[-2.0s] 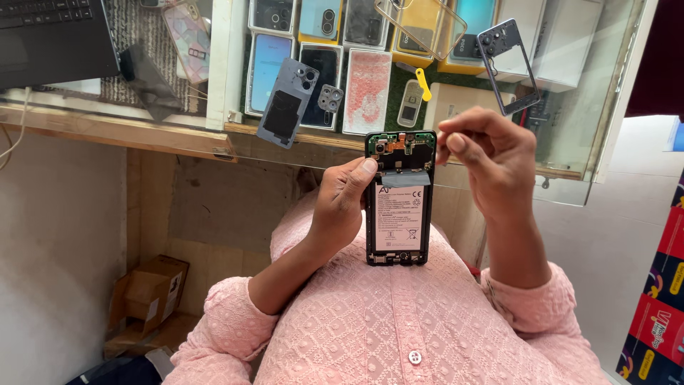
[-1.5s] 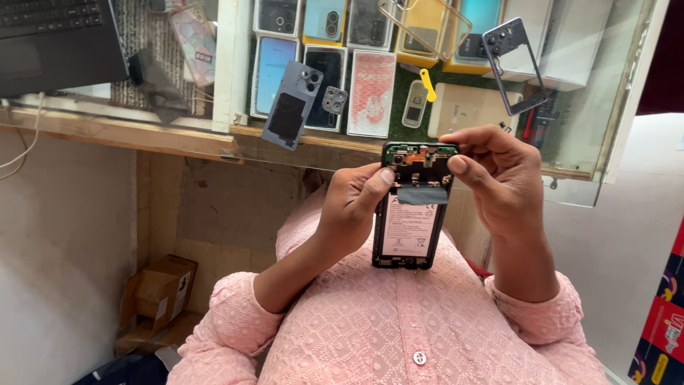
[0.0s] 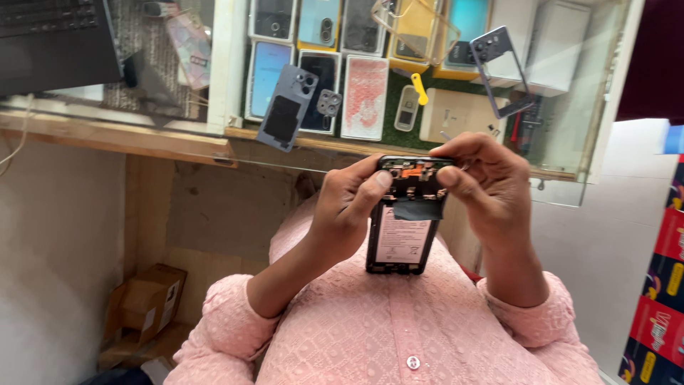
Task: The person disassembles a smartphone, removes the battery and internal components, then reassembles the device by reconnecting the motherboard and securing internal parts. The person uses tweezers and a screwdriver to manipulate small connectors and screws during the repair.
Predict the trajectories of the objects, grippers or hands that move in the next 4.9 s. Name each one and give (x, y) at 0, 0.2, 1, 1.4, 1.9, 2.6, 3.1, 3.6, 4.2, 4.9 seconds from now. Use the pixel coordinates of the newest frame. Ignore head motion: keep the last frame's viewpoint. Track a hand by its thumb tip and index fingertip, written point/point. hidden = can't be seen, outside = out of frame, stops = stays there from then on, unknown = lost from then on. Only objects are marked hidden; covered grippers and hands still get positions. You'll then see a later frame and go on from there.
opened black smartphone: (406, 215) (408, 216) (404, 223) (403, 224) (404, 225) (406, 223) (405, 224) (405, 225) (410, 217) (414, 202)
left hand: (386, 174)/(409, 171) (387, 174)/(414, 174) (380, 178)/(371, 197) (382, 186)/(372, 203) (386, 185)/(377, 203) (391, 183)/(400, 193) (390, 184)/(401, 193) (389, 182)/(402, 192) (408, 170)/(419, 177) (410, 158)/(415, 169)
right hand: (445, 173)/(441, 155) (452, 164)/(445, 160) (453, 176)/(443, 161) (447, 174)/(439, 165) (425, 174)/(429, 167) (432, 169)/(429, 156) (429, 176)/(423, 163) (426, 172)/(424, 166) (436, 162)/(430, 154) (433, 168)/(434, 127)

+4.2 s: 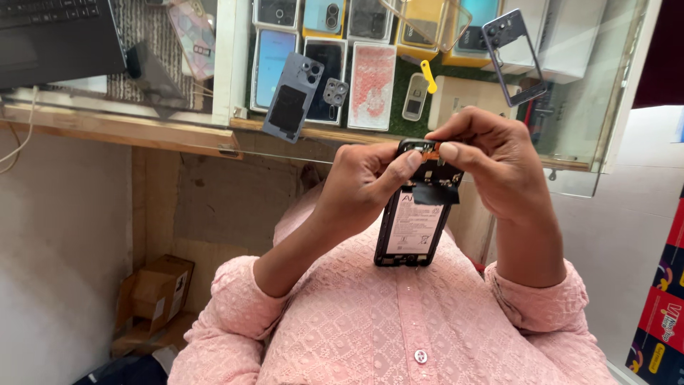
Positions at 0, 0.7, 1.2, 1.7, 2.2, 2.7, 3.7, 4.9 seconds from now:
opened black smartphone: (418, 203) (421, 189) (422, 184) (424, 186) (426, 194) (423, 194) (415, 197) (414, 192)
left hand: (416, 156)/(427, 163) (417, 144)/(422, 156) (402, 146)/(417, 155) (409, 153)/(417, 163) (416, 166)/(421, 169) (415, 164)/(419, 169) (413, 180)/(420, 161) (412, 163)/(421, 153)
right hand: (444, 148)/(438, 140) (441, 154)/(443, 113) (445, 139)/(441, 112) (463, 125)/(439, 117) (431, 139)/(426, 137) (438, 138)/(427, 131) (444, 145)/(434, 134) (441, 135)/(431, 123)

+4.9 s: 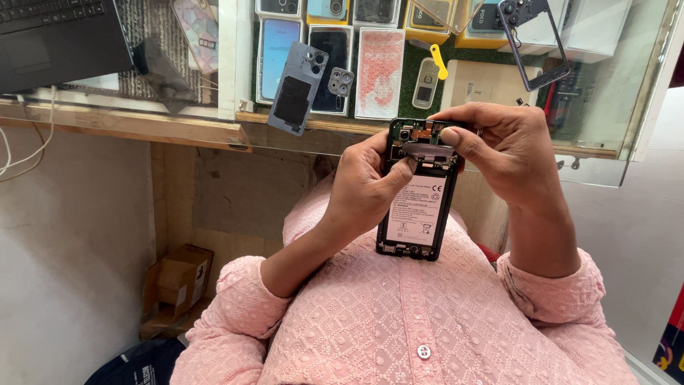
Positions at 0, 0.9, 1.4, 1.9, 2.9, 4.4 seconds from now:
opened black smartphone: (418, 190) (416, 192) (420, 191) (420, 192) (420, 195) (389, 189)
left hand: (416, 160)/(425, 149) (425, 168)/(426, 150) (441, 182)/(432, 152) (446, 184)/(432, 147) (428, 198)/(424, 152) (385, 161)/(402, 147)
right hand: (446, 131)/(437, 118) (452, 136)/(436, 122) (472, 147)/(446, 109) (471, 154)/(444, 113) (472, 169)/(445, 115) (483, 120)/(495, 95)

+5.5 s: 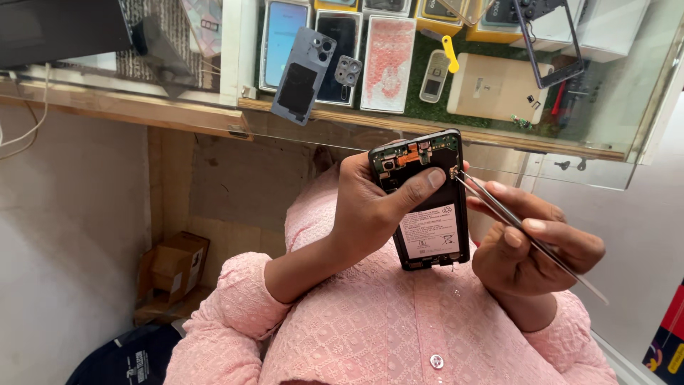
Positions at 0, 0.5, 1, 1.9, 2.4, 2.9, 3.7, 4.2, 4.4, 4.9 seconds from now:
opened black smartphone: (425, 200) (415, 203) (415, 210) (424, 219) (428, 215) (431, 214) (429, 222) stops
metal tweezers: (531, 237) (514, 243) (518, 255) (524, 288) (527, 288) (528, 290) (519, 299) (516, 299) (514, 300) (635, 246)
left hand: (437, 176)/(449, 157) (428, 179)/(427, 144) (432, 195)/(439, 149) (445, 208)/(449, 178) (451, 205)/(452, 174) (451, 203)/(457, 176) (448, 216)/(449, 190) (449, 215)/(456, 198) stops
right hand: (514, 233)/(539, 215) (495, 230)/(525, 224) (500, 228)/(512, 228) (521, 279)/(499, 236) (530, 284)/(484, 227) (531, 285)/(489, 227) (501, 263)/(528, 281) (501, 256)/(531, 285) (497, 267)/(518, 285) (576, 264)/(575, 251)

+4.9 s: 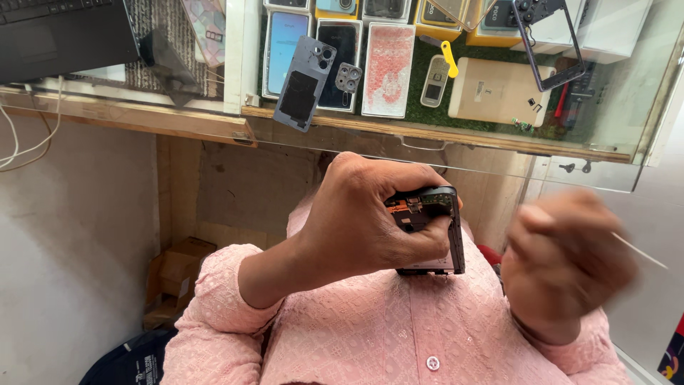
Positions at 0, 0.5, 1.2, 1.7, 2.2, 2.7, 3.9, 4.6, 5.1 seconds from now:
opened black smartphone: (425, 227) (428, 227) (431, 224) (430, 208) (430, 208) (439, 207) (438, 215) (438, 211) (391, 192)
metal tweezers: (625, 243) (517, 205) (523, 208) (515, 167) (512, 169) hidden (539, 229) (610, 182) (490, 126)
left hand: (444, 218)/(451, 199) (452, 225)/(450, 202) (450, 221)/(446, 200) (443, 177)/(444, 157) (424, 156)/(440, 152) (447, 171)/(449, 164) (452, 181)/(455, 166) (448, 175)/(447, 171) (376, 141)/(384, 140)
right hand: (568, 261)/(568, 249) (457, 218)/(471, 194) (457, 216)/(470, 201) (466, 186)/(469, 181) (466, 186)/(469, 181) (608, 157)/(563, 172) (490, 197)/(512, 189) (590, 170)/(583, 159) (463, 112)/(484, 126)

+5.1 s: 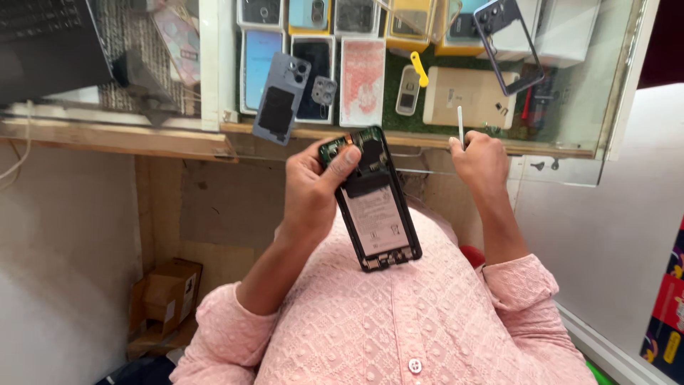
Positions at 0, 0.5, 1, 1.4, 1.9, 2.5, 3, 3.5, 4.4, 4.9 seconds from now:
opened black smartphone: (371, 199) (383, 185) (395, 179) (400, 182) (397, 186) (395, 199) (398, 185) (401, 187) (403, 180) (409, 175)
left hand: (353, 151)/(361, 149) (365, 141)/(372, 137) (383, 130)/(389, 127) (368, 158)/(420, 93) (369, 163)/(393, 133) (386, 166)/(384, 146) (400, 134)/(393, 124) (419, 141)/(407, 132) (427, 134)/(414, 129) (439, 128)/(423, 123)
right hand: (435, 118)/(456, 131) (423, 163)/(403, 161) (404, 141)/(391, 157) (410, 130)/(389, 138) (407, 126)/(389, 124) (400, 208)/(380, 164) (409, 188)/(373, 158) (415, 187)/(376, 162) (408, 178)/(377, 159) (417, 170)/(380, 149)

